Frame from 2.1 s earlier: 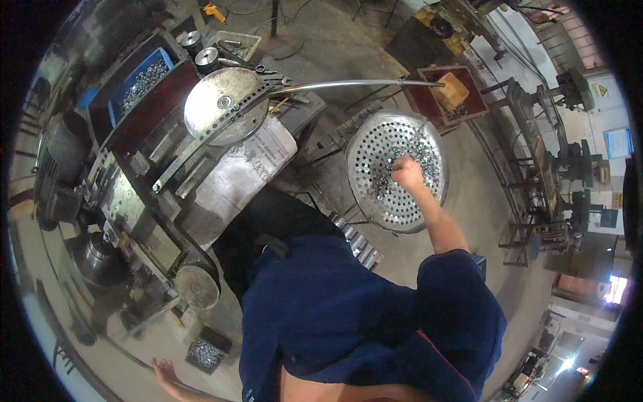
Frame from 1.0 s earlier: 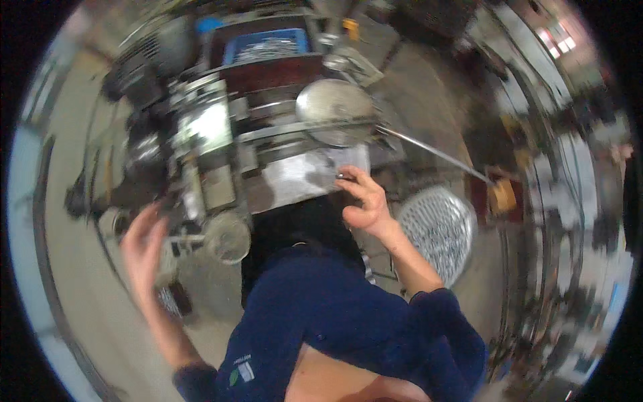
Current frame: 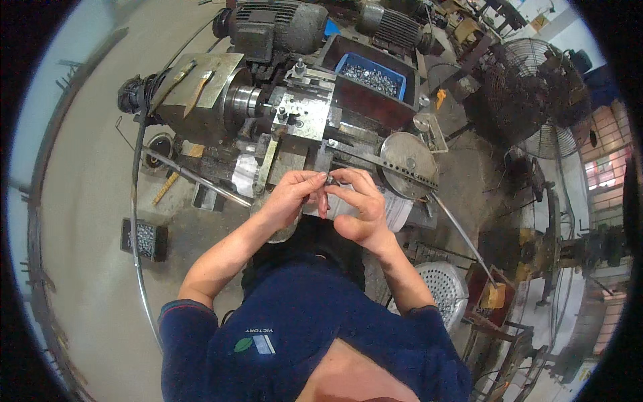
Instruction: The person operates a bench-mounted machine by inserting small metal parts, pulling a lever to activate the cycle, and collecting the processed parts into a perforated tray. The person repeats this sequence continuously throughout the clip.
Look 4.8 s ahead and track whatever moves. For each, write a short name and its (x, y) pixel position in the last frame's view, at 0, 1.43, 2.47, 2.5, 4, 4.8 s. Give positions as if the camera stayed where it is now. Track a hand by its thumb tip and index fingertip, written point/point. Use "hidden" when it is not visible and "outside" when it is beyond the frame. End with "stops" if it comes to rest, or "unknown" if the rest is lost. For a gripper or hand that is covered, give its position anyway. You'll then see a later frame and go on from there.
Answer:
small metal nut: (330, 180) (278, 112) (287, 105) (288, 105) (265, 111) (265, 111)
long curved steel clamping lever: (134, 206) (131, 194) (104, 195) (103, 190) (115, 185) (115, 185)
steel feed lever with large disc: (463, 234) (463, 234) hidden hidden (420, 241) (443, 231)
left hand: (321, 173)/(328, 192) (149, 224)/(140, 227) (103, 216)/(102, 210) (104, 211)/(102, 205) (175, 162)/(175, 162) (176, 161)/(177, 163)
right hand: (340, 215)/(333, 187) (275, 122)/(268, 111) (280, 119)/(277, 108) (282, 119)/(278, 106) (412, 279)/(411, 278) (444, 257)/(451, 255)

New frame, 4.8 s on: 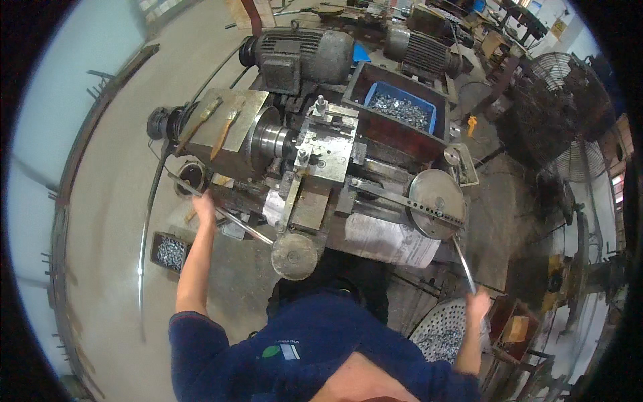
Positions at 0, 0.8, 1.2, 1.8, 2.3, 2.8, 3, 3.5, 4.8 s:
small metal nut: (295, 145) (295, 145) (295, 145) (310, 140) (306, 138) (345, 129) (357, 126) (392, 120) hidden
long curved steel clamping lever: (148, 216) (148, 216) (148, 216) (148, 216) (144, 207) (155, 203) (166, 203) (167, 190) (160, 182)
steel feed lever with large disc: (467, 273) (490, 281) stops
left hand: (208, 188)/(209, 190) (241, 221)/(235, 226) (237, 230)/(231, 225) (148, 232)/(142, 226) (144, 230)/(140, 233) (160, 243)/(154, 243) (173, 247)/(166, 248) (174, 229)/(175, 229) (159, 216)/(160, 214)
right hand: (469, 296)/(477, 293) (420, 295)/(424, 285) (447, 254)/(452, 238) (301, 155)/(299, 145) (294, 154)/(298, 149) (286, 152)/(292, 146) (290, 155)/(295, 148) (387, 128)/(386, 118) (432, 341)/(435, 337)

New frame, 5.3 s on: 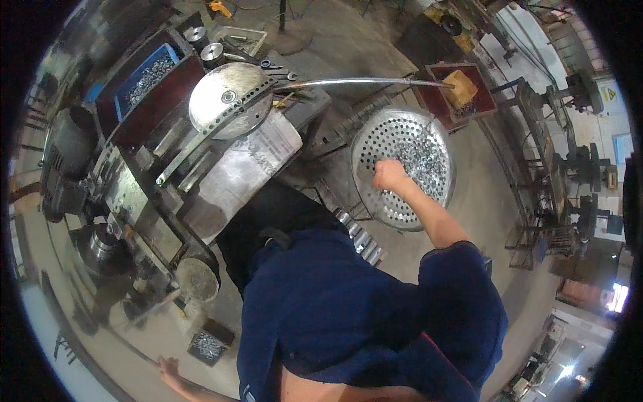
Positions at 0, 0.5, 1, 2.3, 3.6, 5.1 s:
small metal nut: (377, 172) (361, 159) (160, 194) (112, 226) (115, 219) (110, 230)
long curved steel clamping lever: (127, 346) (135, 349) (139, 348) (149, 357) (158, 378) (153, 373)
metal lathe tool carriage: (128, 196) (128, 196) (128, 196) (128, 196) (128, 196) (157, 154)
left hand: (159, 357)/(159, 355) (160, 357)/(162, 355) (165, 354)/(168, 353) (166, 352)/(169, 352) (182, 390)/(180, 390) (167, 309)/(164, 308)
right hand: (378, 179)/(381, 174) (370, 163)/(365, 157) (203, 185)/(169, 193) (122, 228)/(115, 223) (124, 222)/(121, 214) (351, 87)/(346, 71)

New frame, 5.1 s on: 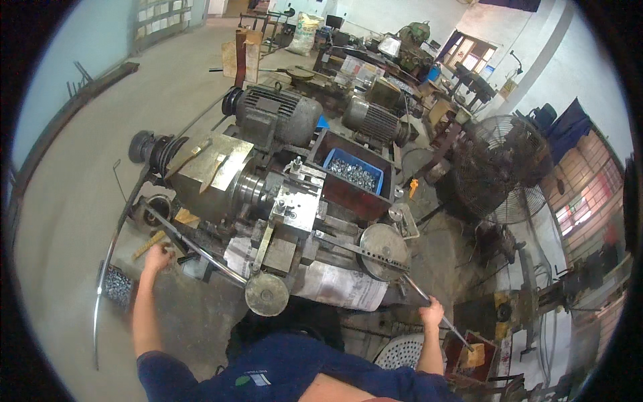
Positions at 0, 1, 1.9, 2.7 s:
steel cross-slide lever with small disc: (199, 250) (187, 249) (193, 250) (182, 253)
steel feed lever with large disc: (434, 306) (388, 320) (440, 302) (438, 303)
metal lathe tool carriage: (297, 204) (289, 201) (292, 204) (285, 208)
left hand: (172, 252)/(169, 247) (173, 225)/(173, 230) (179, 226)/(182, 233) (198, 265)/(192, 266)
right hand: (424, 307)/(430, 296) (381, 345)/(379, 338) (427, 300)/(439, 289) (361, 328)/(364, 317)

